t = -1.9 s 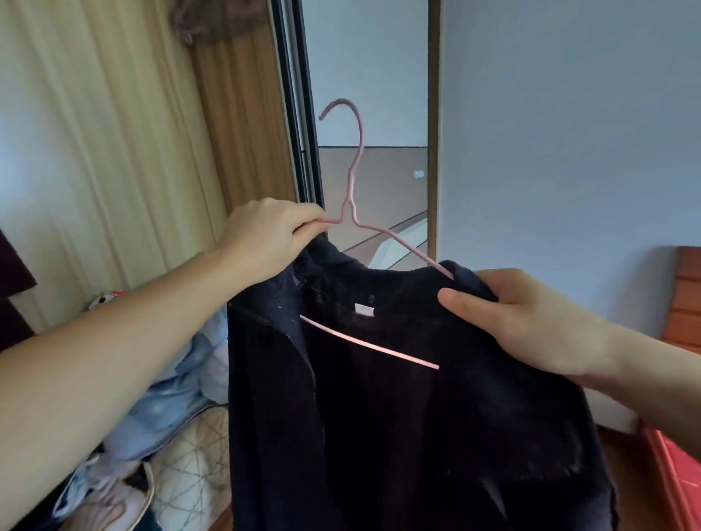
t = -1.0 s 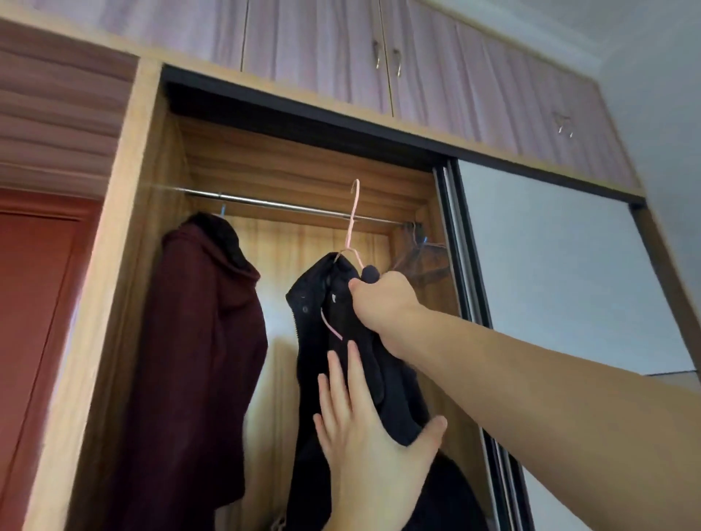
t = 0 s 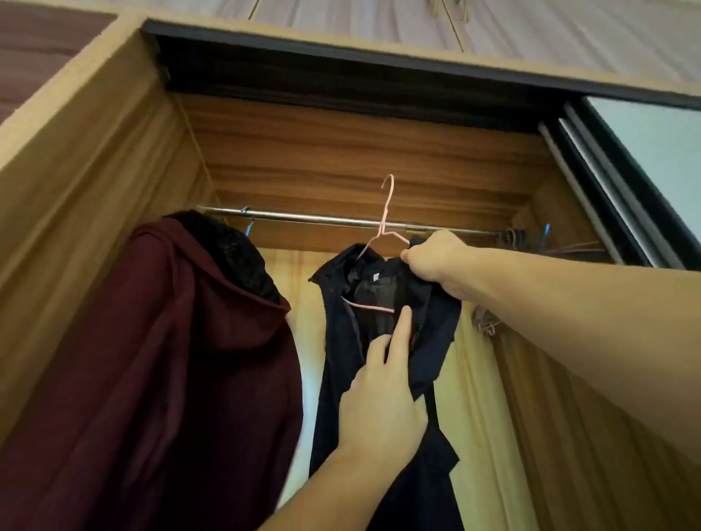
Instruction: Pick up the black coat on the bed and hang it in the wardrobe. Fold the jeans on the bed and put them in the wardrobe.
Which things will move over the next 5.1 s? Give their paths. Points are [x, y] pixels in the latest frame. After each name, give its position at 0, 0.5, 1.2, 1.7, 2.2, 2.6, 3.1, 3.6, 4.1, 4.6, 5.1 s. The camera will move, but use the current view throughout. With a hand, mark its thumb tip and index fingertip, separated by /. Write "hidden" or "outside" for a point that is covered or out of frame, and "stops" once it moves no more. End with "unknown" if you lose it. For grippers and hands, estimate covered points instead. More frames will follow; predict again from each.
black coat: [383, 411] [398, 373] [320, 370] [323, 397] [350, 484] outside outside outside hidden hidden hidden
pink hanger: [382, 233] [390, 246] [344, 260] [312, 269] [332, 287] hidden hidden hidden hidden hidden hidden
left hand: [421, 381]/[405, 299] [394, 349]/[396, 291] [343, 330]/[346, 285] [336, 344]/[333, 294] [366, 390]/[329, 331] [360, 524]/[307, 440] unknown
right hand: [405, 251]/[414, 260] [396, 257]/[396, 269] unknown

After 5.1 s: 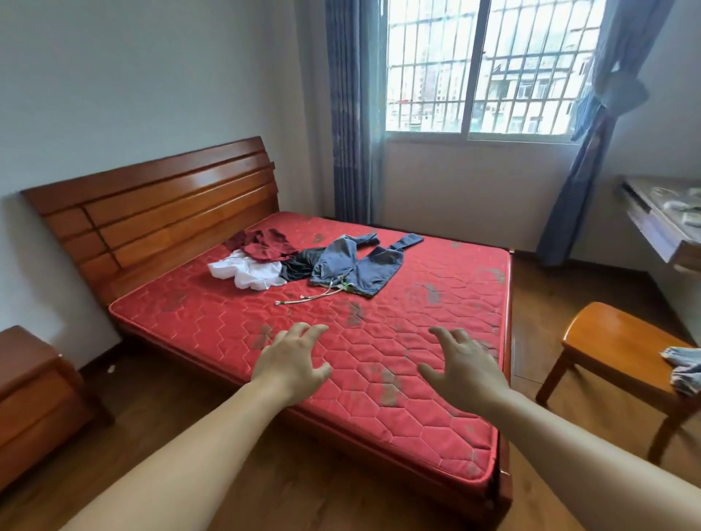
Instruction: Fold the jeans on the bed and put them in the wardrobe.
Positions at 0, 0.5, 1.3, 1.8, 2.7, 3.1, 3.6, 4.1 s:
blue jeans: [359, 265] [359, 265] [359, 265] [359, 265] [359, 265] [355, 268] [358, 286] [375, 228]
left hand: [331, 359]/[327, 319] [349, 284]/[348, 261] [320, 240]/[321, 229] [313, 242]/[316, 235] [328, 283]/[333, 275] [332, 282]/[334, 281] [340, 298]/[342, 298] [360, 181]/[362, 182]
right hand: [417, 361]/[428, 324] [400, 285]/[414, 263] [358, 241]/[368, 230] [344, 250]/[356, 245] [344, 290]/[352, 281] [356, 288]/[358, 286] [365, 313]/[366, 315] [386, 195]/[391, 197]

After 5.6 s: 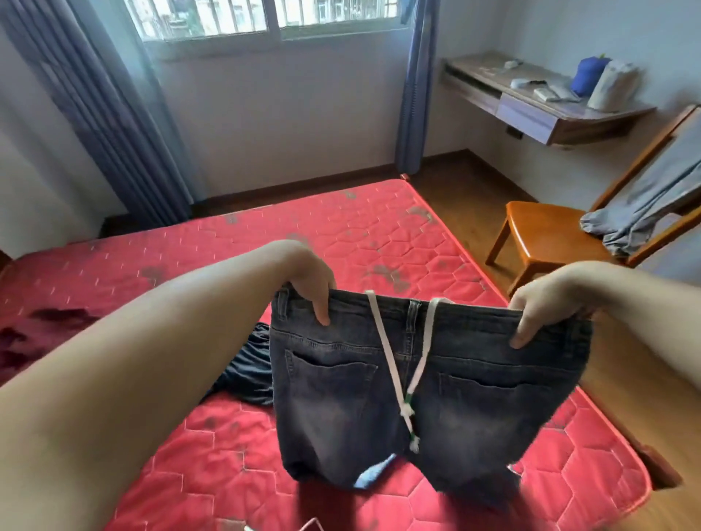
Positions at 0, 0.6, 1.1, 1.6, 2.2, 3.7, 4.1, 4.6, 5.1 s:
blue jeans: [411, 394] [410, 242] [410, 159] [393, 327] [396, 367] [396, 351] stops

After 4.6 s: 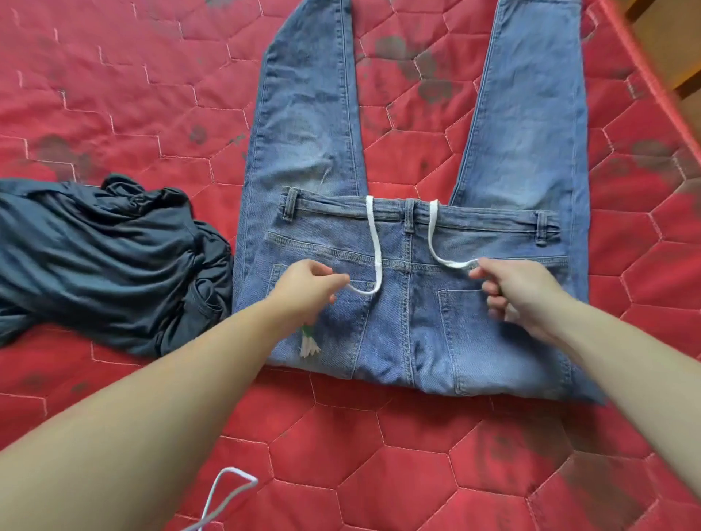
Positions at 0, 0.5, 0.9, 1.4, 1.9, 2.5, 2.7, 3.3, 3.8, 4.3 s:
blue jeans: [411, 241] [411, 241] [411, 241] [411, 258] [404, 368] [398, 469] [402, 445] [502, 329] [484, 449] [402, 489]
left hand: [348, 273]/[339, 278] [365, 290]/[379, 281] [381, 385]/[374, 301] [346, 356]/[373, 325] [329, 479]/[358, 448] outside/[363, 522] [426, 384]/[434, 389] [507, 193]/[490, 188] [528, 253]/[531, 253] outside
right hand: [474, 262]/[469, 277] [446, 321]/[454, 347] [436, 415]/[443, 336] [471, 386]/[458, 348] [480, 509]/[450, 441] outside [490, 382]/[490, 383] [549, 168]/[552, 174] [614, 274]/[619, 276] outside

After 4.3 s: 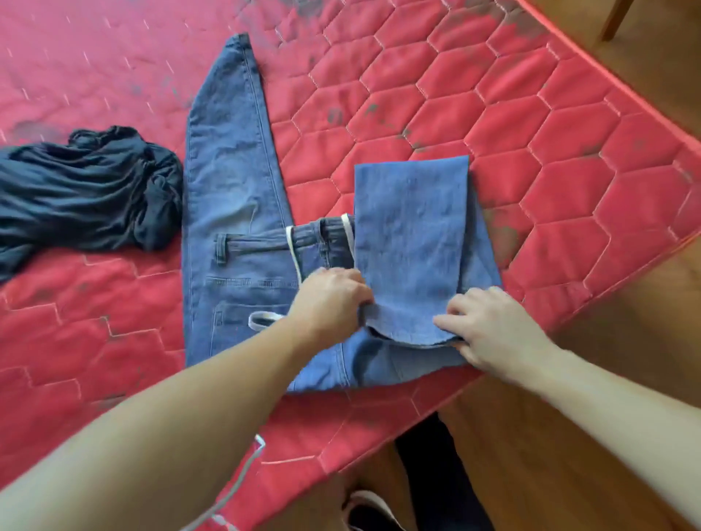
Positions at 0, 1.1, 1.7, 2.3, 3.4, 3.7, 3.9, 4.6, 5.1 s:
blue jeans: [340, 268] [294, 254] [247, 183] [283, 254] [326, 285] [328, 286] [321, 277] [334, 294] [345, 298]
left hand: [359, 309]/[369, 308] [255, 198]/[244, 177] [241, 188]/[226, 165] [174, 202]/[215, 229] [223, 328]/[221, 322] [214, 279]/[219, 266] [210, 264]/[202, 253] [208, 269]/[206, 276] [301, 255]/[300, 222]
right hand: [466, 355]/[455, 334] [284, 174]/[291, 170] [199, 50]/[204, 49] [256, 230]/[248, 224] [250, 296]/[275, 302] [259, 218]/[264, 213] [267, 195]/[281, 188] [275, 291]/[258, 287] [402, 200]/[394, 168]

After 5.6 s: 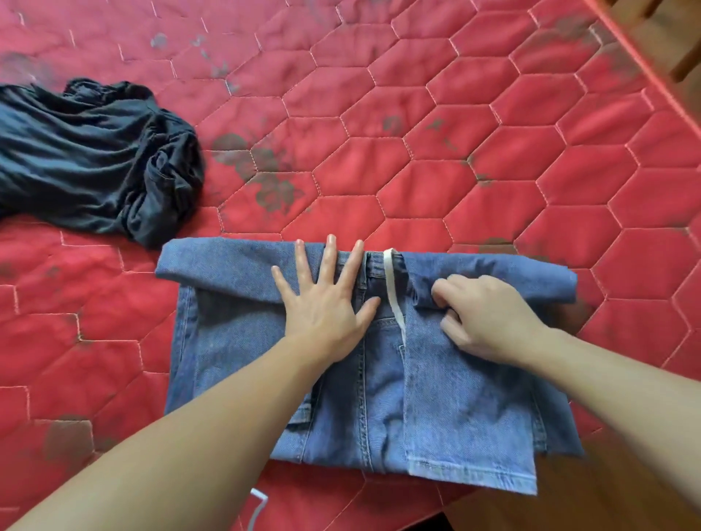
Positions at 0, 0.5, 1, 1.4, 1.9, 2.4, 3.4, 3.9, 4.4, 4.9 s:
blue jeans: [372, 356] [367, 356] [360, 350] [266, 360] [247, 341] [251, 349] [243, 339] [226, 346] [235, 347] [240, 356]
left hand: [377, 293]/[357, 238] [429, 307]/[427, 259] [377, 225]/[397, 240] [171, 230]/[232, 244] [182, 269]/[194, 252] [156, 282]/[166, 265] [197, 401]/[193, 394] [178, 428]/[197, 406] [210, 399]/[191, 385] [191, 360]/[151, 348]
right hand: [448, 319]/[449, 311] [487, 274]/[532, 245] [386, 234]/[381, 242] [213, 257]/[225, 255] [237, 227]/[237, 225] [238, 246]/[282, 243] [300, 406]/[347, 381] [265, 398]/[257, 389] [255, 405]/[279, 399] [271, 347]/[327, 297]

